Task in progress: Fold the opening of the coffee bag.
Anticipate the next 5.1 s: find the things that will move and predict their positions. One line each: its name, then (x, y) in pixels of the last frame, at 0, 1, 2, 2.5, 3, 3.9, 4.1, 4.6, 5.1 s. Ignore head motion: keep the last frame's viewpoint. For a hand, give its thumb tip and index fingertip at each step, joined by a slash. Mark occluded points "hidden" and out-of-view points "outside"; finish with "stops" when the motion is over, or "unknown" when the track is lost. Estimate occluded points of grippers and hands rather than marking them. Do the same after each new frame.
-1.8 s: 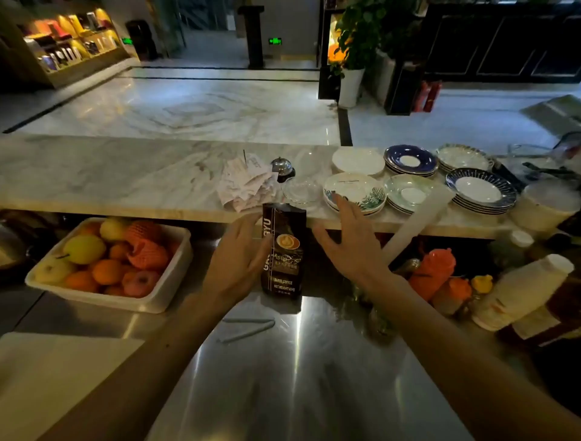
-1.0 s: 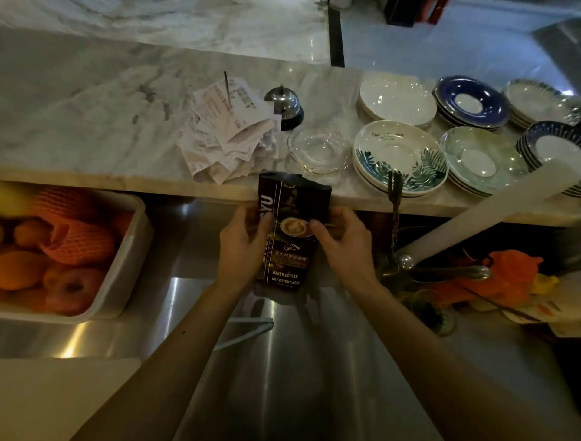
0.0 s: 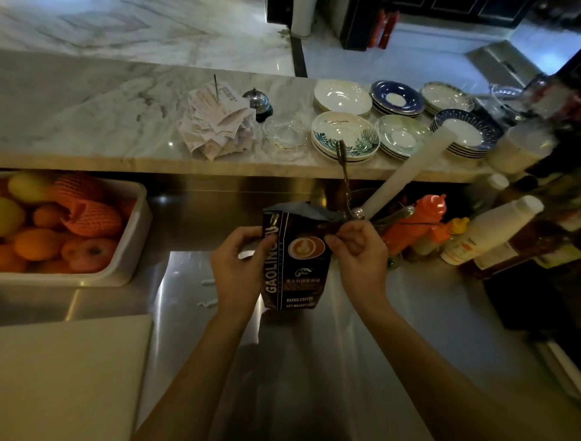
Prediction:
black coffee bag: (297, 257) (299, 379) (283, 399) (283, 408) (278, 410) (282, 407) (283, 405) (285, 402) (285, 399)
left hand: (271, 237)/(270, 232) (268, 374)/(274, 374) (250, 378)/(259, 378) (273, 390)/(270, 376) (270, 387)/(273, 381) (260, 387)/(268, 388) (259, 384)/(264, 385) (284, 385)/(277, 377) (281, 390)/(273, 374)
right hand: (329, 236)/(338, 231) (326, 352)/(328, 352) (323, 362)/(315, 367) (305, 372)/(293, 360) (282, 372)/(278, 374) (302, 365)/(295, 370) (301, 363)/(300, 367) (300, 361)/(303, 365) (296, 376)/(309, 386)

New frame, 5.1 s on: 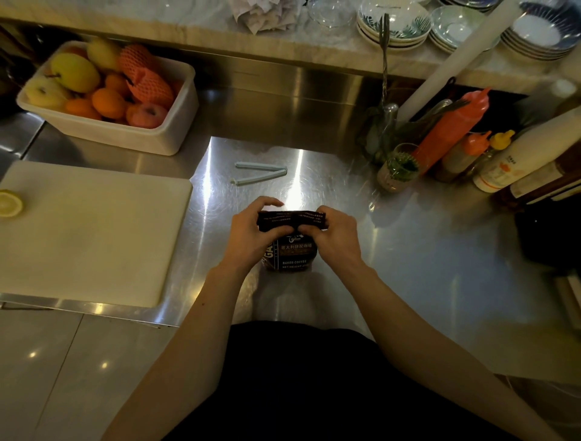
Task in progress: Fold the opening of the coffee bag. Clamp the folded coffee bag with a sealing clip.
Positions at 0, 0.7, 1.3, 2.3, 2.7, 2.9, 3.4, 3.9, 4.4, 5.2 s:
black coffee bag: (290, 242) (290, 243) (290, 243) (282, 239) (274, 234) (271, 227) (263, 206) (259, 202) (266, 215) (293, 243)
light blue sealing clip: (260, 173) (260, 173) (260, 173) (260, 173) (260, 173) (260, 173) (261, 170) (266, 177) (304, 169) (325, 219)
left hand: (287, 228)/(283, 215) (274, 230)/(280, 224) (285, 223)/(286, 215) (268, 226)/(270, 217) (261, 220)/(263, 211) (256, 215)/(258, 207) (247, 199)/(248, 190) (245, 197)/(246, 186) (252, 208)/(252, 201) (279, 232)/(282, 220)
right hand: (302, 225)/(311, 230) (317, 226)/(310, 225) (316, 223)/(308, 219) (306, 220)/(302, 218) (301, 222)/(291, 211) (317, 200)/(300, 186) (281, 172)/(277, 165) (281, 178)/(281, 177) (323, 183)/(322, 180) (354, 232)/(351, 226)

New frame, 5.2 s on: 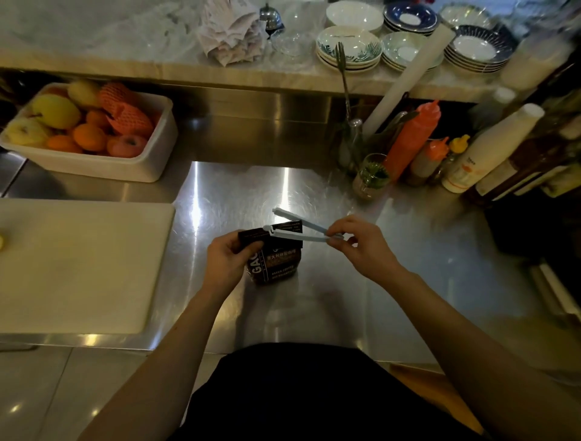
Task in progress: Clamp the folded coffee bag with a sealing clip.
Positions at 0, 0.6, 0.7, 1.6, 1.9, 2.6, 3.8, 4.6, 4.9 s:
light blue sealing clip: (301, 228) (283, 225) (281, 226) (275, 239) (273, 237) (276, 236) (277, 238) (267, 240) (259, 243)
left hand: (259, 245)/(261, 233) (261, 246)/(260, 232) (261, 246)/(259, 232) (263, 244)/(262, 236) (266, 243)/(266, 233) (270, 242)/(269, 233) (257, 237)/(259, 234) (257, 240)/(245, 239) (254, 241)/(249, 239)
right hand: (330, 238)/(326, 233) (312, 232)/(307, 227) (310, 231)/(305, 226) (297, 232)/(298, 219) (297, 230)/(299, 221) (297, 234)/(303, 223) (302, 233)/(297, 228) (262, 239)/(268, 233) (263, 241)/(265, 234)

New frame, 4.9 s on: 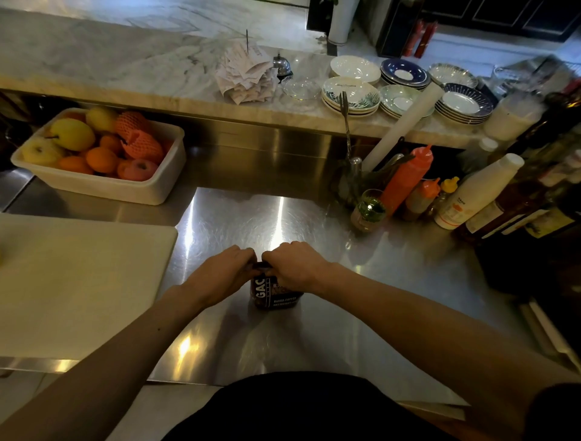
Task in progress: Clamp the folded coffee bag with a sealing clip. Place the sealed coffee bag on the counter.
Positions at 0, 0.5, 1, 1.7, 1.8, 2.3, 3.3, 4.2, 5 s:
black coffee bag: (276, 288) (277, 282) (275, 279) (270, 275) (266, 269) (170, 303) hidden hidden hidden
light blue sealing clip: (263, 270) (274, 263) (276, 260) (270, 257) (264, 251) (146, 290) hidden hidden hidden
left hand: (258, 268)/(252, 265) (263, 263)/(259, 262) (258, 267)/(259, 259) (250, 264)/(251, 254) (245, 261)/(245, 250) (121, 327)/(109, 315) unknown
right hand: (267, 268)/(268, 262) (289, 265)/(287, 261) (302, 262)/(297, 256) (295, 264)/(298, 252) (289, 258)/(292, 245) (182, 275)/(175, 250) unknown

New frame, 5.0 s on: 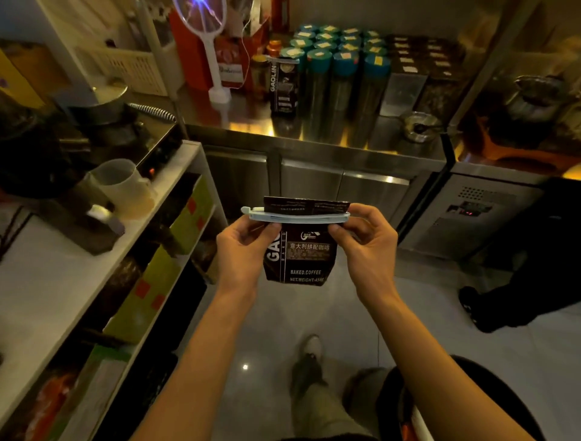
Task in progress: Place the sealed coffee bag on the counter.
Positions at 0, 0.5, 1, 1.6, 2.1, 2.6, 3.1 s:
black coffee bag: (302, 242) (317, 123) (286, 88) (286, 86) (284, 90) (284, 100) (281, 91)
light blue sealing clip: (296, 216) (312, 106) (283, 78) (283, 78) (283, 82) (284, 90) (283, 80)
left hand: (279, 224)/(276, 211) (299, 112)/(297, 100) (274, 85)/(273, 78) (276, 82)/(275, 80) (276, 84)/(274, 82) (277, 99)/(273, 102) (276, 94)/(271, 91)
right hand: (331, 227)/(342, 209) (335, 109)/(343, 93) (300, 80)/(304, 69) (298, 80)/(301, 76) (294, 84)/(298, 77) (292, 99)/(296, 100) (293, 93)/(300, 94)

